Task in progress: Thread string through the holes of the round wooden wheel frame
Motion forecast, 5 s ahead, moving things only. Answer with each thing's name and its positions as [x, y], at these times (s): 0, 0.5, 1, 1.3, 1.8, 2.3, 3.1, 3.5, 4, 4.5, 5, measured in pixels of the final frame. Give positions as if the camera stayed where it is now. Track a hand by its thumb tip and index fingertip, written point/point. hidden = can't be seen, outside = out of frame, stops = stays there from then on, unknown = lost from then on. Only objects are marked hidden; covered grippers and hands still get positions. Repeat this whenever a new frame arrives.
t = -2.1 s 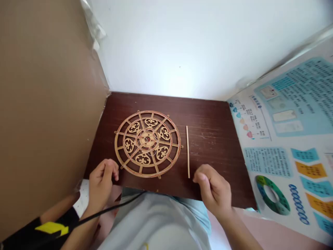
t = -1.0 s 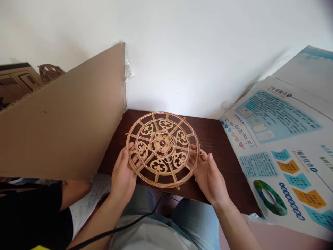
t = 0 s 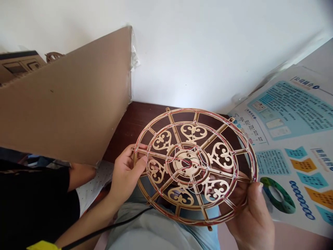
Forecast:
round wooden wheel frame with string: [187, 163] [187, 166] [187, 167] [187, 167] [186, 171] [189, 170] [191, 170] [189, 172] [189, 170] [189, 171] [184, 168]
left hand: [149, 154]/[145, 150] [146, 157]/[143, 154] [146, 156]/[143, 154] [147, 156]/[146, 155] [149, 161]/[147, 157] [152, 162]/[150, 159] [152, 164]/[150, 161] [155, 170]/[151, 161] [153, 168]/[151, 159] stops
right hand: [253, 180]/[227, 170] [254, 182]/[232, 169] [254, 182]/[229, 173] [254, 179]/[230, 170] [264, 191]/[232, 174] [257, 178]/[235, 163] [259, 179]/[233, 163] [257, 179]/[228, 168] [250, 174]/[227, 162] unknown

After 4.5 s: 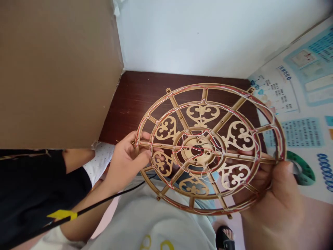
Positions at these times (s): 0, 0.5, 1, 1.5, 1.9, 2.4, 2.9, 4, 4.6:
round wooden wheel frame with string: [197, 150] [190, 145] [182, 131] [179, 133] [178, 139] [178, 142] [177, 149] [175, 156] [183, 128]
left hand: [155, 150]/[151, 139] [154, 149]/[150, 137] [154, 125]/[151, 127] [155, 120]/[152, 124] [154, 122]/[152, 126] [155, 126]/[151, 130] [155, 129]/[151, 129] [163, 130]/[160, 133] [153, 116]/[154, 119]

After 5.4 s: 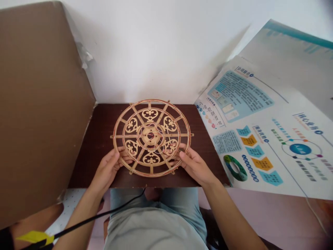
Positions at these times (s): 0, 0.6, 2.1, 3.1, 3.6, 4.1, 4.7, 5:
round wooden wheel frame with string: [150, 135] [150, 134] [148, 141] [150, 142] [146, 142] [139, 139] [139, 138] [145, 123]
left hand: [121, 150]/[125, 149] [140, 164]/[135, 152] [121, 157]/[125, 151] [120, 163]/[122, 155] unknown
right hand: [179, 152]/[172, 146] [170, 157]/[168, 148] [176, 154]/[176, 154] [177, 157]/[180, 156] [171, 149]/[169, 151] [166, 148]/[165, 144] [175, 145]/[167, 143] [172, 151]/[169, 142]

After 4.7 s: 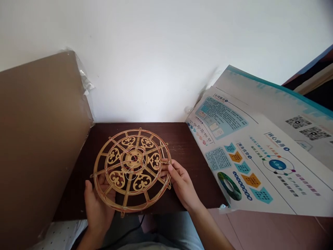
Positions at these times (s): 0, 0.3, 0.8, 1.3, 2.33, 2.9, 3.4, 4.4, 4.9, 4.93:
round wooden wheel frame with string: [134, 158] [139, 143] [138, 145] [138, 146] [138, 146] [140, 148] [137, 146] [136, 146] [139, 147] [139, 147]
left hand: [89, 176]/[111, 169] [120, 179]/[121, 168] [120, 178]/[118, 170] [119, 181]/[115, 174] [120, 181]/[114, 174] [120, 183]/[114, 174] [118, 179]/[114, 172] [119, 181]/[114, 173] stops
right hand: [167, 165]/[161, 162] [165, 171]/[163, 161] [167, 167]/[162, 164] [169, 166]/[164, 171] [171, 164]/[163, 172] [170, 163]/[167, 172] [164, 169]/[160, 169] [164, 168]/[162, 171] stops

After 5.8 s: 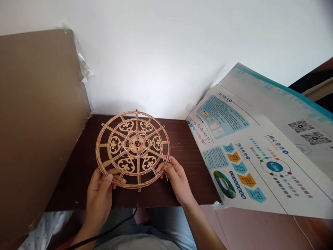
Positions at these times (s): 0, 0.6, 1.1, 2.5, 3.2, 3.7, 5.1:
round wooden wheel frame with string: [136, 143] [129, 144] [130, 144] [152, 143] [152, 144] [157, 146] [146, 169]
left hand: [112, 173]/[111, 167] [114, 174]/[108, 157] [89, 179]/[116, 158] [145, 181]/[139, 170] [144, 182]/[139, 169] [142, 187]/[140, 169] [112, 143]/[116, 143]
right hand: [163, 163]/[160, 158] [157, 174]/[152, 167] [158, 177]/[149, 172] [165, 169]/[170, 164] [167, 169]/[170, 164] [188, 162]/[174, 158] [182, 173]/[175, 176]

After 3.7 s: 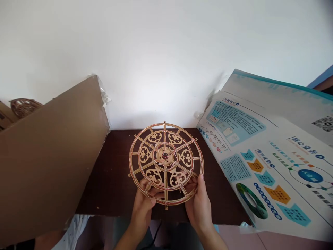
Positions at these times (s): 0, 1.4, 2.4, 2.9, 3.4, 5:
round wooden wheel frame with string: [165, 156] [156, 179] [165, 197] [164, 198] [163, 199] [153, 231]
left hand: [153, 196]/[151, 179] [125, 154]/[128, 154] [128, 167]/[134, 163] [130, 178]/[132, 166] [128, 176]/[132, 166] [134, 184]/[136, 179]
right hand: [198, 172]/[184, 169] [193, 183]/[187, 188] [223, 203]/[209, 204] [215, 194]/[201, 208] [214, 196]/[201, 211] [219, 221]/[204, 233]

